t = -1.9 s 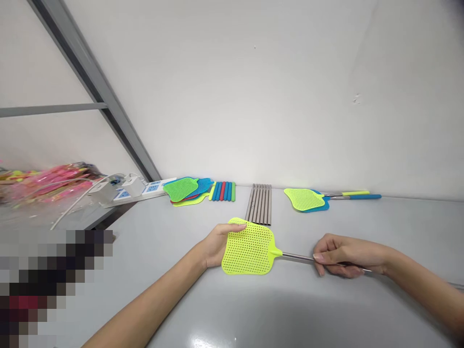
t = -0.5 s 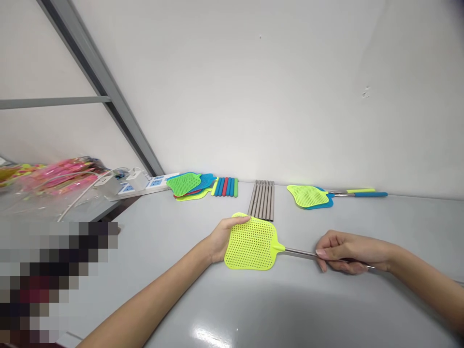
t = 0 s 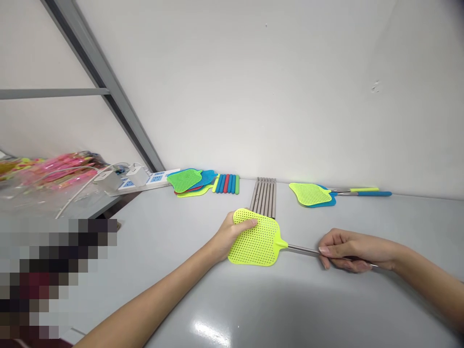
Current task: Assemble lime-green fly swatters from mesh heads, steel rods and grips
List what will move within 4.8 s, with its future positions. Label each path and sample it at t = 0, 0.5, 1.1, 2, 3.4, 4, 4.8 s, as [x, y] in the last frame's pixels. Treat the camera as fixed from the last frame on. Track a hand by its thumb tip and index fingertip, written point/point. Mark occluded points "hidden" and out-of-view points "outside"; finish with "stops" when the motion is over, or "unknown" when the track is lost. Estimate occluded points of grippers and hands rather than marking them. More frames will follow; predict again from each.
lime-green fly swatter with steel rod: [288, 246] [287, 245] [281, 233] [285, 241] [289, 247] stops
left hand: [259, 220]/[258, 222] [253, 212]/[253, 219] [246, 205]/[246, 212] [249, 209]/[245, 220] [250, 213]/[247, 225] [253, 214]/[248, 227] [255, 215]/[250, 228]
right hand: [321, 250]/[328, 270] [319, 249]/[328, 269] [338, 241]/[352, 257] [326, 246]/[346, 263] [316, 251]/[335, 269] [314, 251]/[327, 271] [311, 254]/[326, 275]

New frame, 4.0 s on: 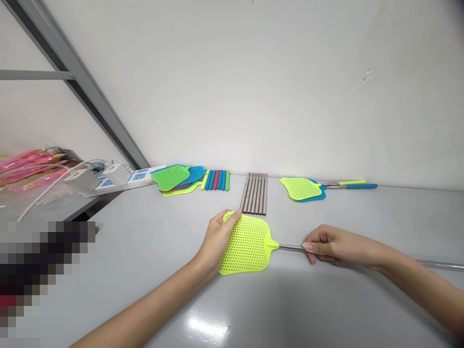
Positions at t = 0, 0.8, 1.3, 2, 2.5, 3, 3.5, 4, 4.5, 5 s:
lime-green fly swatter with steel rod: [279, 246] [280, 249] [281, 251] [283, 254] [284, 255] [286, 256] stops
left hand: [242, 212]/[237, 226] [244, 214]/[240, 227] [251, 218]/[246, 226] [252, 221]/[244, 230] [253, 221]/[245, 230] [254, 222]/[246, 232] [254, 222]/[248, 232] [255, 222]/[249, 231] stops
right hand: [304, 247]/[317, 266] [301, 251]/[316, 270] [301, 255]/[317, 274] stops

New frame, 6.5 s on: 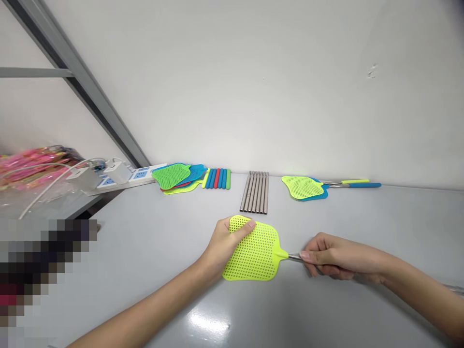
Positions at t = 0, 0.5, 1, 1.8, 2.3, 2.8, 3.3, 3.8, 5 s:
lime-green fly swatter with steel rod: [288, 255] [288, 256] [287, 255] [263, 229] [259, 228] [261, 229] [262, 231] [263, 230] [263, 234]
left hand: [256, 220]/[255, 229] [256, 220]/[257, 230] [255, 220]/[256, 231] [235, 202]/[239, 208] [231, 199]/[235, 206] [234, 201]/[237, 208] [235, 202]/[238, 210] [236, 203]/[237, 212] [236, 205]/[237, 214]
right hand: [301, 256]/[317, 277] [301, 256]/[317, 278] [301, 255]/[315, 278] [330, 240]/[339, 254] [329, 237]/[343, 256] [329, 239]/[346, 256] [328, 239]/[341, 256] [328, 240]/[340, 258] [321, 244]/[332, 262]

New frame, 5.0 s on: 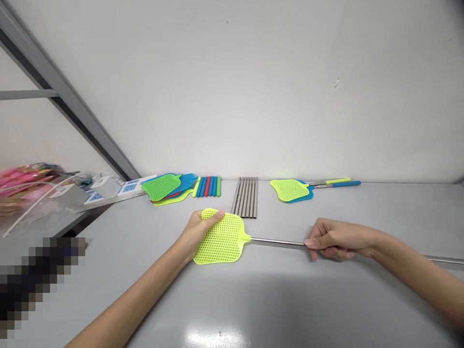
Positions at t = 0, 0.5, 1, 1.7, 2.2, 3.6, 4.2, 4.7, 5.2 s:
lime-green fly swatter with steel rod: [252, 239] [254, 243] [255, 244] [253, 240] [252, 238] [259, 245] [263, 249] stops
left hand: [225, 212]/[227, 221] [227, 214]/[230, 223] [228, 215]/[231, 223] [224, 209]/[229, 217] [223, 210]/[226, 217] [230, 216]/[231, 224] [234, 218]/[234, 228] stops
right hand: [306, 244]/[317, 261] [304, 249]/[313, 265] [303, 250]/[311, 266] [311, 251]/[314, 267] [308, 243]/[325, 259] [305, 250]/[326, 264] [305, 252]/[326, 266] [304, 254]/[325, 268] [302, 252]/[320, 270]

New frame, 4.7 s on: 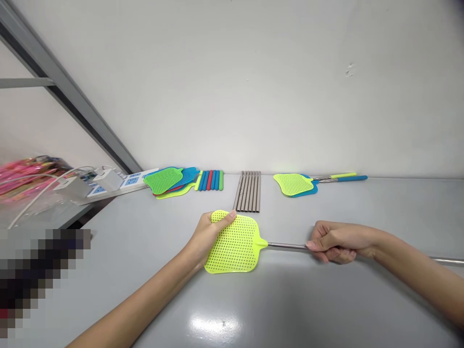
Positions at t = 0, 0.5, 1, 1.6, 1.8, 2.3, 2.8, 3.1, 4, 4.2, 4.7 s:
lime-green fly swatter with steel rod: [269, 244] [270, 243] [264, 239] [255, 239] [255, 236] [255, 236] [253, 247] [254, 259] [253, 264] [253, 265] [252, 260]
left hand: [237, 213]/[238, 222] [238, 213]/[239, 222] [234, 208]/[237, 216] [229, 212]/[235, 217] [229, 209]/[236, 213] [227, 205]/[234, 212] [223, 200]/[226, 201] [237, 216]/[240, 194] [241, 210]/[245, 200] [242, 211]/[244, 199] [237, 200]/[245, 199]
right hand: [308, 247]/[329, 262] [306, 246]/[324, 264] [309, 251]/[312, 265] [312, 251]/[314, 260] [310, 248]/[312, 259] [310, 248]/[311, 257] [311, 254]/[311, 267] [315, 263]/[319, 276] [313, 264]/[313, 276] [314, 265]/[314, 276] [311, 262]/[312, 273]

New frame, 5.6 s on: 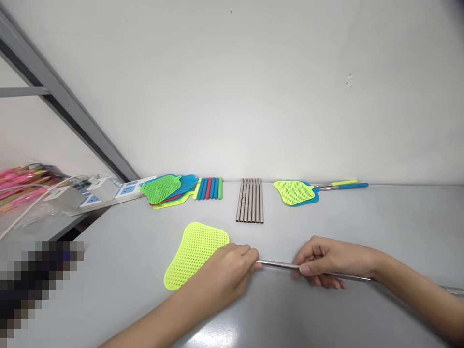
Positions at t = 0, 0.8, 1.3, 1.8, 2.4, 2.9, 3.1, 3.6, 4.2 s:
lime-green fly swatter with steel rod: [260, 262] [254, 257] [255, 262] [258, 266] [261, 272] [263, 270] stops
left hand: [258, 264]/[250, 275] [246, 258]/[237, 269] [247, 263]/[239, 276] [248, 269]/[243, 283] [250, 275]/[247, 290] [258, 271]/[250, 286] stops
right hand: [302, 274]/[298, 282] [312, 262]/[317, 277] [311, 266]/[318, 281] [311, 271]/[321, 285] [306, 279]/[316, 293] [306, 274]/[311, 290] [305, 273]/[311, 289] [304, 269]/[309, 288] [303, 270]/[310, 288]

